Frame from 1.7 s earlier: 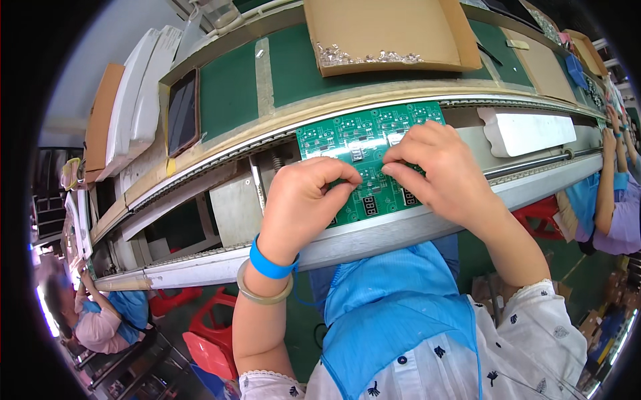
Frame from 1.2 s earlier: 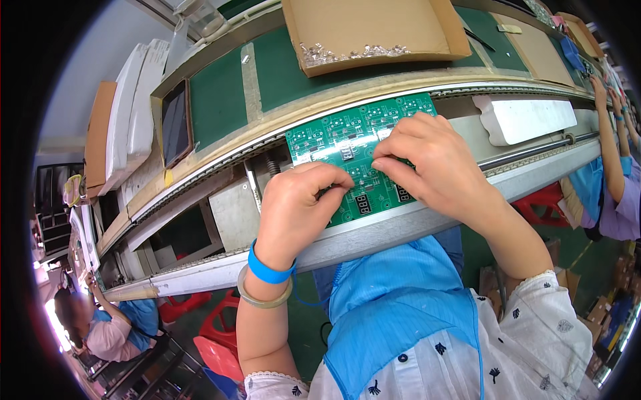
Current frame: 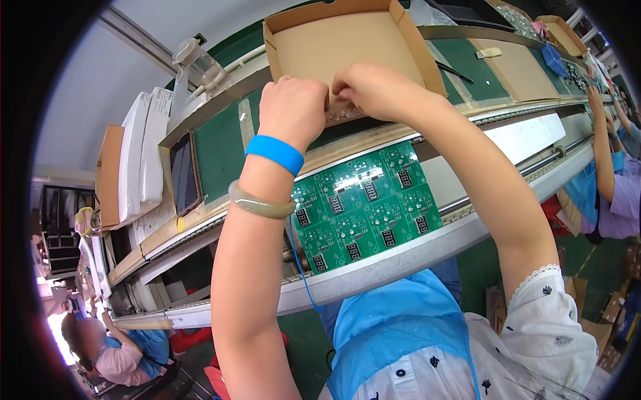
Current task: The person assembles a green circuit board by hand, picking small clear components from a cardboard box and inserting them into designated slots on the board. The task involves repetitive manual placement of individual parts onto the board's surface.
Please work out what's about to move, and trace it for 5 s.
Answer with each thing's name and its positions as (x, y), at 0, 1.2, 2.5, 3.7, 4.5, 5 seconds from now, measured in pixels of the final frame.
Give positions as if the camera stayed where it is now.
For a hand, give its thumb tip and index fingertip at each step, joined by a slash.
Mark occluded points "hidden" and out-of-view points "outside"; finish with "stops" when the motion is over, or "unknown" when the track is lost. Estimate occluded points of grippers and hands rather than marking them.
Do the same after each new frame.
small clear component: hidden (345, 163) (314, 228) hidden hidden hidden
small clear component: hidden (312, 111) (288, 219) (301, 231) (311, 243) (311, 241)
left hand: (317, 112)/(316, 109) (303, 114)/(305, 111) (281, 227)/(281, 216) (293, 235)/(294, 228) (304, 244)/(303, 242) (304, 245)/(304, 244)
right hand: (346, 93)/(340, 92) (353, 163)/(342, 159) (329, 238)/(318, 228) (324, 232)/(314, 218) (332, 205)/(327, 187) (335, 202)/(328, 185)

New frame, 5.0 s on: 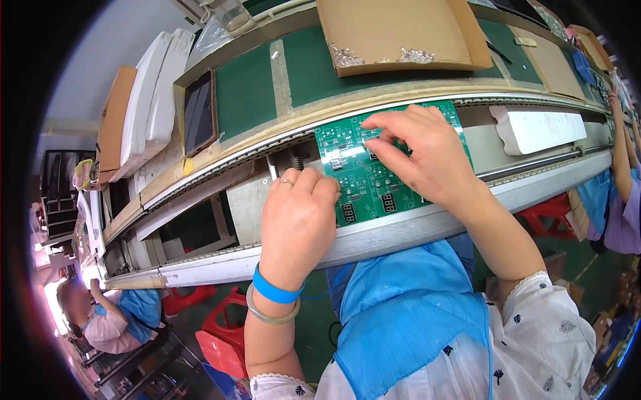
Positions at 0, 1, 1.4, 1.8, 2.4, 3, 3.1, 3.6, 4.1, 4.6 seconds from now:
green circuit board panel: (391, 162) (391, 162) (406, 154) (432, 140) (558, 129) hidden hidden hidden hidden hidden
left hand: (330, 194)/(331, 192) (333, 195)/(334, 189) (286, 194)/(284, 195) (287, 194)/(282, 197) (304, 198)/(293, 193) (317, 194)/(310, 195) (319, 190)/(313, 193) (323, 185)/(316, 190) (331, 192)/(321, 199) (330, 192)/(321, 200)
right hand: (374, 147)/(369, 127) (374, 148)/(372, 131) (330, 207)/(331, 182) (343, 212)/(365, 184) (511, 131)/(522, 137) unknown

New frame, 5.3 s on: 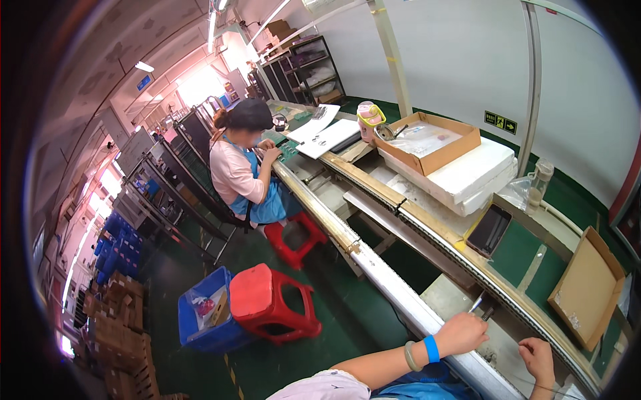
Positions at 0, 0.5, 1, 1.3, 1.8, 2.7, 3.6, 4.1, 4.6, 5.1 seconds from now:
green circuit board panel: (286, 150) (286, 150) (286, 150) (286, 150) (368, 213) (387, 231) (477, 309) (531, 361) (527, 366) (527, 366)
left hand: (485, 337)/(476, 335) (485, 335)/(476, 333) (487, 333)/(478, 330) (482, 321)/(483, 317) (359, 213)/(342, 202) (365, 210)/(354, 206) (453, 296)/(447, 276) (505, 362)/(514, 341) (554, 294)/(560, 282) (561, 293)/(568, 287)
right hand: (521, 351)/(522, 346) (521, 352)/(521, 347) (520, 354)/(521, 348) (519, 356)/(521, 349) (518, 357)/(519, 352) (518, 358)/(519, 354) (528, 351)/(531, 346) (549, 355)/(552, 352) (578, 321)/(581, 324) (560, 316)/(561, 310)

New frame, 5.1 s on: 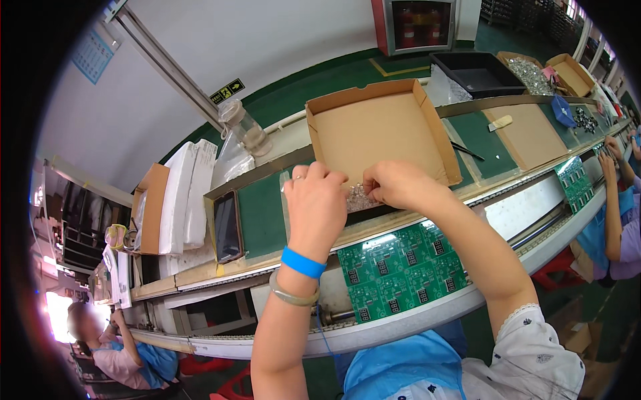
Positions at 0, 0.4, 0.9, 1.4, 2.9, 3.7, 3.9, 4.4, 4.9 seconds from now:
small clear component: hidden hidden (378, 190) (378, 208) (346, 250) hidden hidden hidden hidden
small clear component: hidden hidden hidden hidden (337, 243) (340, 245) (341, 246) (346, 255) (347, 257)
left hand: (342, 191)/(341, 178) (363, 194)/(361, 190) (361, 182)/(358, 183) (359, 185)/(359, 177) (333, 247)/(333, 239) (336, 250)/(335, 242) (335, 252)/(336, 245) (341, 258)/(340, 255) (343, 260)/(338, 256)
right hand: (376, 198)/(372, 191) (381, 171)/(379, 169) (387, 195)/(378, 191) (386, 211)/(377, 203) (360, 255)/(350, 248) (358, 256)/(345, 246) (362, 253)/(355, 236) (365, 245)/(360, 228) (365, 244)/(362, 228)

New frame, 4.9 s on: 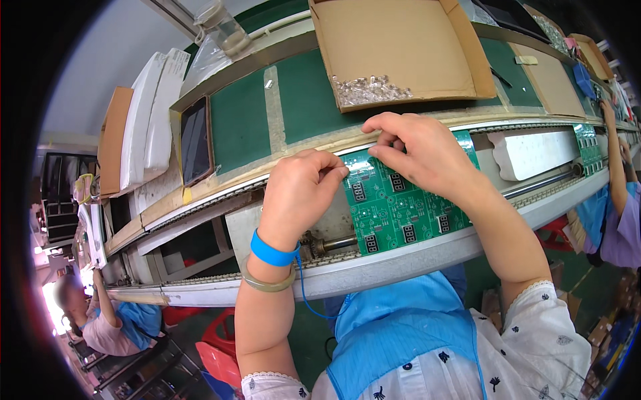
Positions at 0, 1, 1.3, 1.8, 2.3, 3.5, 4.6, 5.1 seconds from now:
left hand: (343, 171)/(336, 167) (343, 173)/(338, 168) (346, 174)/(343, 168) (346, 172)/(343, 169) (348, 172)/(345, 167) (368, 114)/(371, 119) (383, 158)/(387, 153) (377, 159)/(379, 149)
right hand: (376, 151)/(372, 130) (359, 85)/(358, 76) (344, 85)/(341, 79) (347, 94)/(339, 86) (348, 90)/(341, 84) (391, 97)/(387, 89) (417, 143)/(406, 136) (413, 152)/(404, 139)

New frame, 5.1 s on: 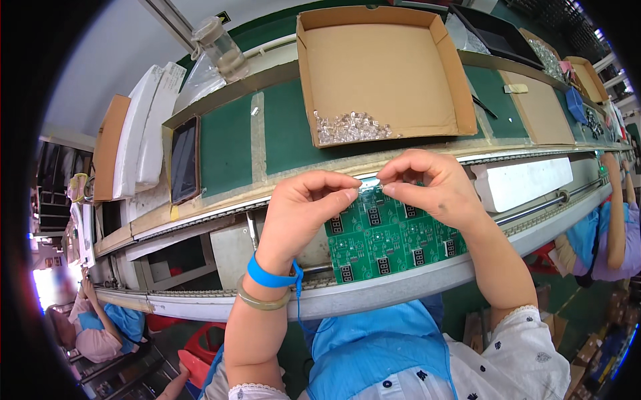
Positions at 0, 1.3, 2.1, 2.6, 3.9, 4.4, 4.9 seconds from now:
left hand: (351, 195)/(354, 184) (347, 193)/(353, 184) (355, 199)/(363, 192) (358, 201)/(363, 195) (362, 190)/(362, 184) (355, 124)/(351, 115) (356, 123)/(349, 116)
right hand: (387, 189)/(379, 175) (384, 194)/(366, 169) (390, 183)/(383, 155) (391, 177)/(385, 149) (352, 111)/(348, 105) (427, 138)/(416, 134) (419, 165)/(414, 160)

